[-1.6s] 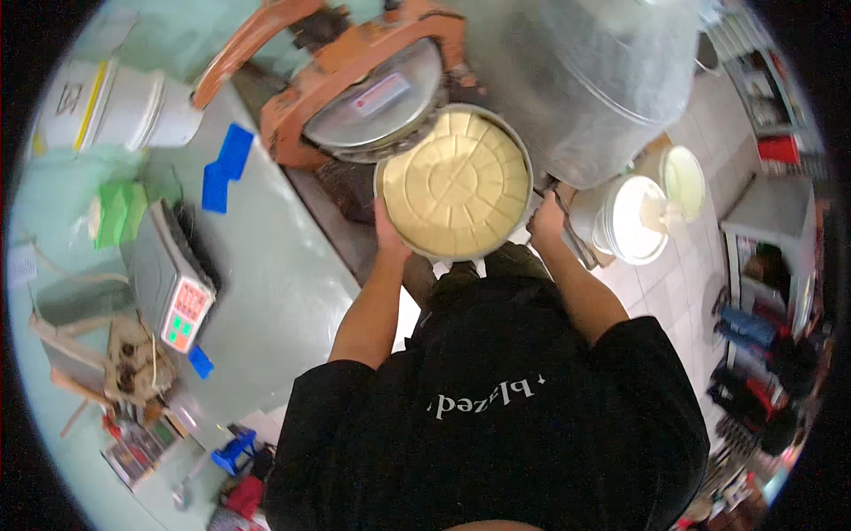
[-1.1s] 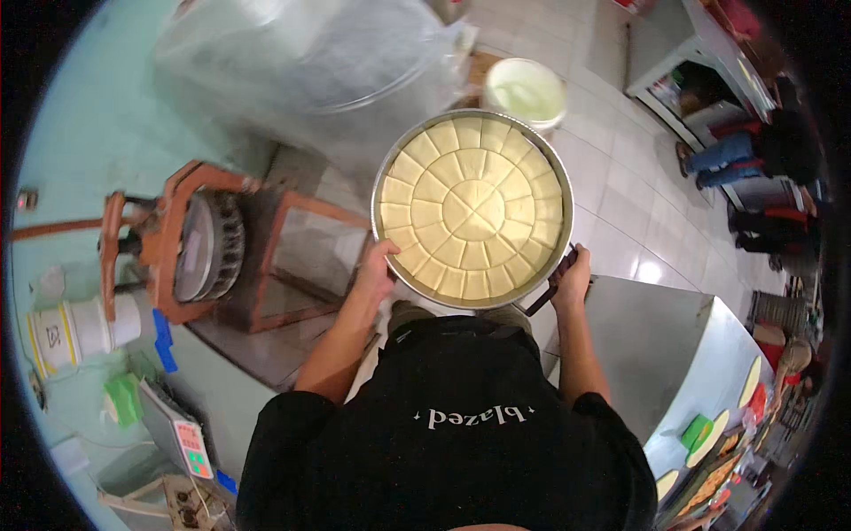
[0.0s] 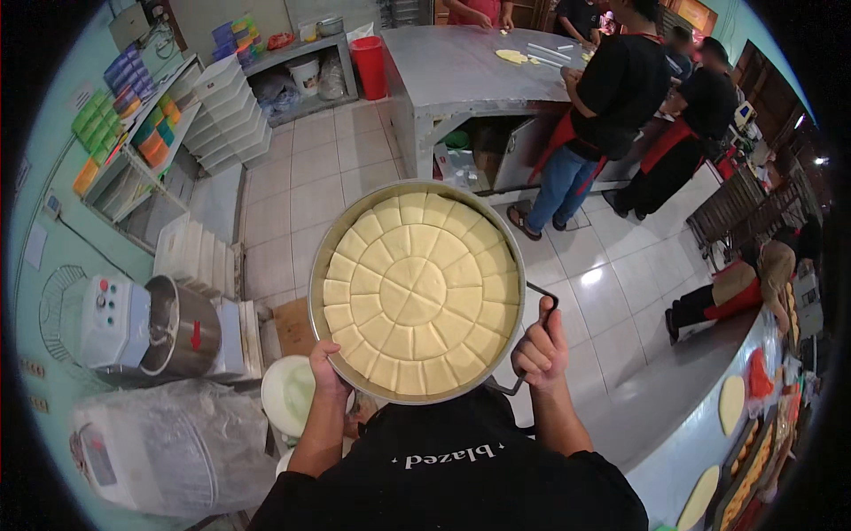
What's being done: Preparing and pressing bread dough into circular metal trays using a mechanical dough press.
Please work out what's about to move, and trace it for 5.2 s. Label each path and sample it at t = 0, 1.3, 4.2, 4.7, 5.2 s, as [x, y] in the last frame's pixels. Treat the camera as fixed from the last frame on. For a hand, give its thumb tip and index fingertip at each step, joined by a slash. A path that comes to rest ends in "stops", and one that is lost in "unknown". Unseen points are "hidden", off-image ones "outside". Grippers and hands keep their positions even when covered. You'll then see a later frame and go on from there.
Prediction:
round metal tray with black handle: [418, 291] [465, 7] [477, 39] stops
round dough cut into segments: [419, 292] hidden hidden hidden [486, 71]
left hand: [333, 344]/[351, 314] [424, 61]/[429, 64] unknown
right hand: [556, 312]/[549, 299] [461, 15]/[463, 13] [441, 43]/[441, 43] [442, 43]/[441, 44] [452, 28]/[452, 31]

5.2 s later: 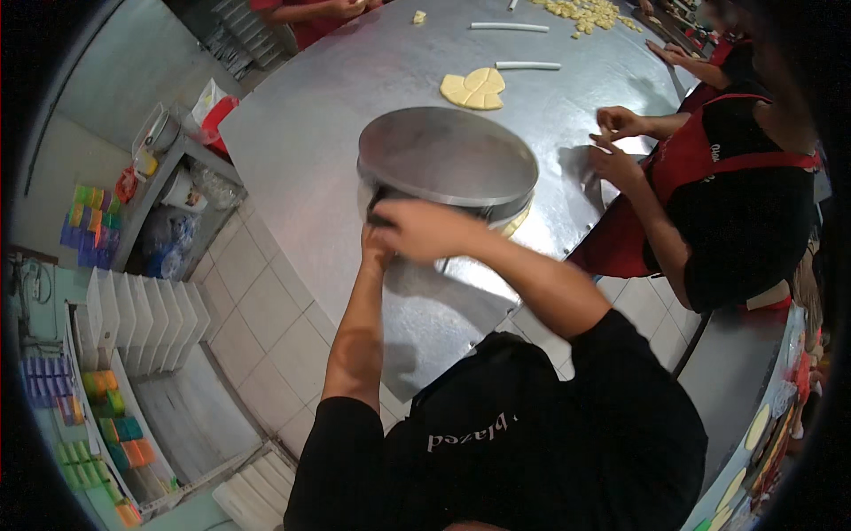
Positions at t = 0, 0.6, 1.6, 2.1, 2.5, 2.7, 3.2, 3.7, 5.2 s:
round metal tray with black handle: [447, 162] [464, 127] [547, 116] [551, 393] [598, 499] outside outside outside outside
left hand: [389, 218]/[387, 208] [403, 284]/[394, 267] [400, 285]/[389, 269] [452, 432]/[460, 427] outside outside outside outside outside/[675, 530]
right hand: [378, 235]/[377, 221] [491, 168]/[489, 172] [578, 142]/[572, 139] [605, 442]/[600, 420] outside outside outside outside outside

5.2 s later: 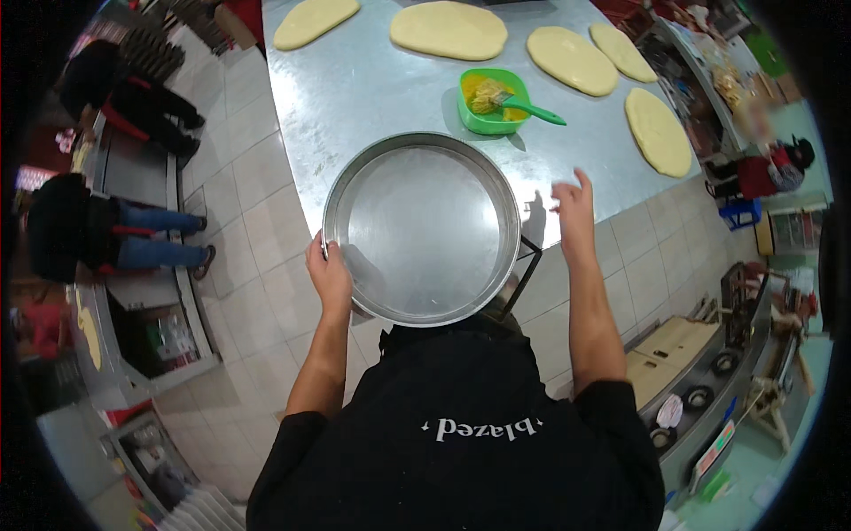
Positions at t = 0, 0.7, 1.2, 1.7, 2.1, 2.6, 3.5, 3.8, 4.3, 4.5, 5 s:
round metal tray with black handle: [422, 228] [442, 216] [434, 231] [432, 242] [429, 243] [435, 237] [428, 235] [428, 223] [443, 218] stops
green-handled pastry brush: [519, 104] [486, 105] [507, 82] [434, 155] [402, 174] [442, 292] [472, 281] [529, 109] [551, 117] stops
left hand: [332, 243]/[323, 231] [365, 280]/[346, 277] [366, 295]/[347, 289] [389, 306]/[355, 284] [385, 308]/[351, 288] [396, 305]/[359, 286] [388, 302]/[354, 279] [380, 293]/[348, 271] [359, 296]/[332, 283] [441, 279]/[404, 275] [648, 124]/[635, 107]
right hand: [555, 185]/[572, 173] [501, 96]/[501, 95] [522, 68]/[520, 77] [424, 186]/[430, 184] [384, 193]/[392, 192] [433, 286]/[439, 282] [477, 278]/[485, 274] [548, 101]/[537, 109] [594, 125]/[580, 118] [627, 139]/[621, 135] [656, 107]/[655, 105]

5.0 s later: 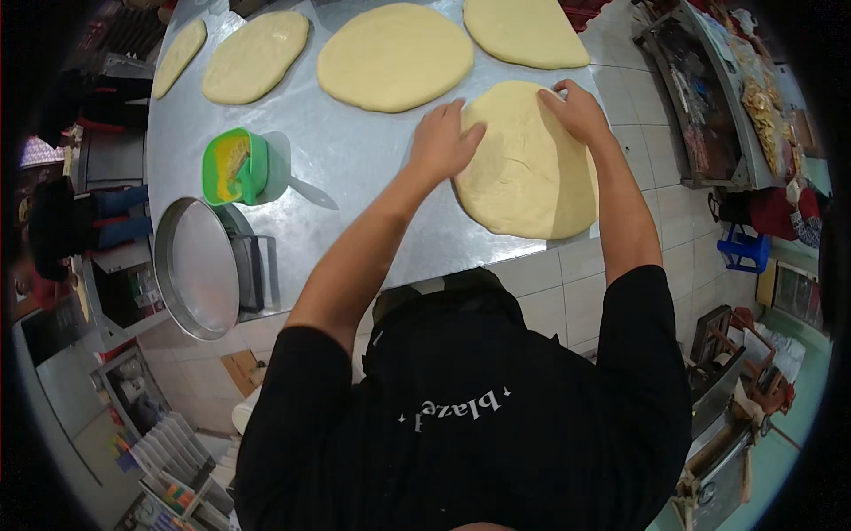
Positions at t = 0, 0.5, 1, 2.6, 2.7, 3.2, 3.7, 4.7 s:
flat round dough sheet: [525, 162] [532, 172] [539, 187] [102, 323] [119, 310] [207, 276] [218, 273] [217, 280]
left hand: [480, 133]/[462, 105] [510, 114]/[504, 100] [522, 136]/[525, 111] [69, 354]/[74, 332] [77, 303]/[88, 284] [165, 249]/[167, 247] [173, 254]/[178, 256] [187, 258]/[167, 247]
right hand: [544, 98]/[557, 94] [560, 128]/[559, 113] [563, 137]/[557, 123] [53, 216]/[70, 182] [73, 237]/[90, 216] [173, 221]/[174, 208] [191, 220]/[194, 205] [198, 248]/[189, 215]

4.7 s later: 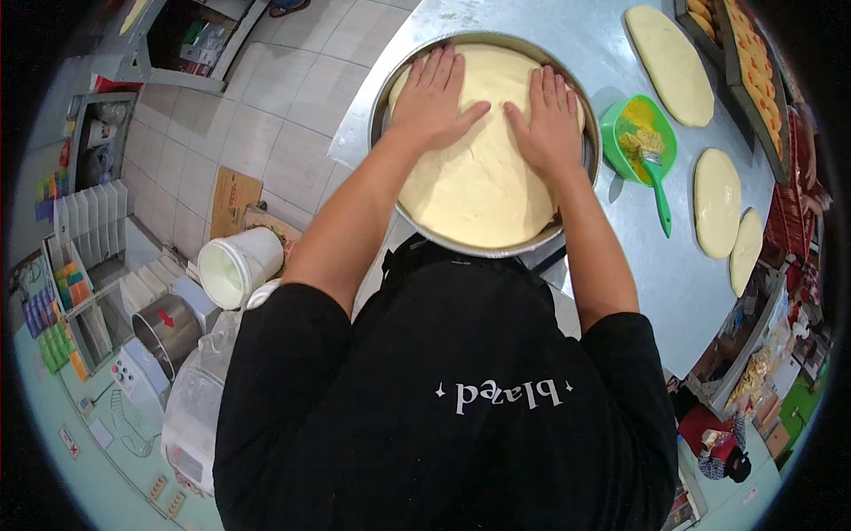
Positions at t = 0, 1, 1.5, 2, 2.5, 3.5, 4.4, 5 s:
round metal tray with black handle: [484, 143] [484, 143] [484, 143] [507, 146] [518, 148] [529, 142] [526, 157] [527, 160]
flat round dough sheet: [481, 149] [487, 137] [498, 141] [505, 151] [517, 152] [526, 143] [528, 159] [528, 161]
left hand: [485, 93]/[454, 44] [477, 148]/[440, 97] [482, 187]/[463, 139] [529, 96]/[538, 63] [505, 129]/[498, 80] [572, 127]/[598, 98] [545, 124]/[548, 72] [539, 121]/[546, 69]
right hand: [511, 103]/[540, 70] [513, 79]/[540, 49] [529, 86]/[535, 67] [536, 95]/[553, 72] [505, 82]/[507, 61] [583, 139]/[607, 121] [579, 151]/[603, 134] [567, 165]/[609, 157]

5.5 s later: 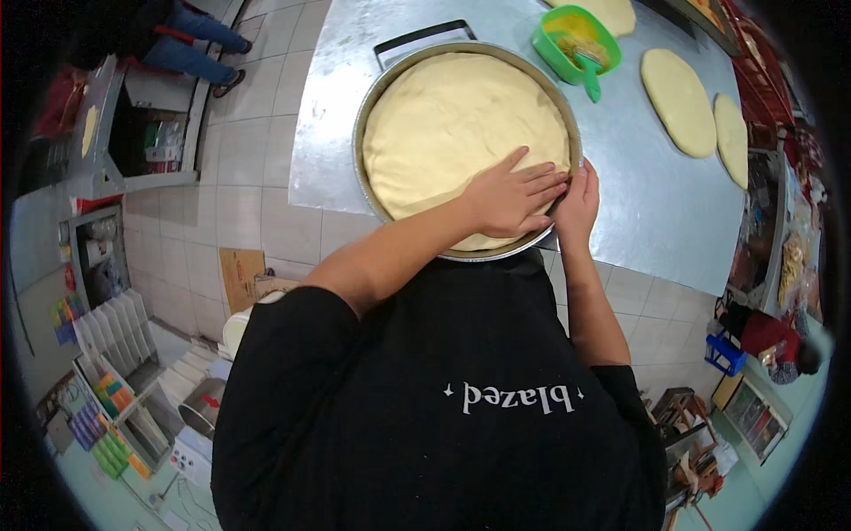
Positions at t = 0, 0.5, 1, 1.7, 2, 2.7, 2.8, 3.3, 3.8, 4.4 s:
round metal tray with black handle: [467, 150] [464, 148] [470, 158] [424, 181] [430, 185] [476, 322] [472, 353] [445, 473] [420, 492] [420, 499]
flat round dough sheet: [464, 149] [461, 147] [468, 157] [420, 185] [427, 188] [479, 329] [476, 360] [451, 483] [421, 499] [420, 503]
left hand: [547, 221]/[562, 183] [545, 191]/[550, 155] [399, 245]/[404, 243] [397, 261]/[372, 243] [419, 277]/[393, 252] [500, 382]/[485, 366] [501, 403]/[485, 389] [491, 488]/[478, 483] [454, 494]/[450, 491] [447, 506]/[449, 501]
right hand: [580, 168]/[577, 157] [571, 164]/[576, 149] [572, 135]/[576, 133] [510, 95]/[522, 78] [510, 91]/[519, 96] [546, 253]/[550, 247] [530, 290]/[533, 282] [434, 460]/[433, 455] [388, 494]/[385, 490] [387, 493]/[392, 489]

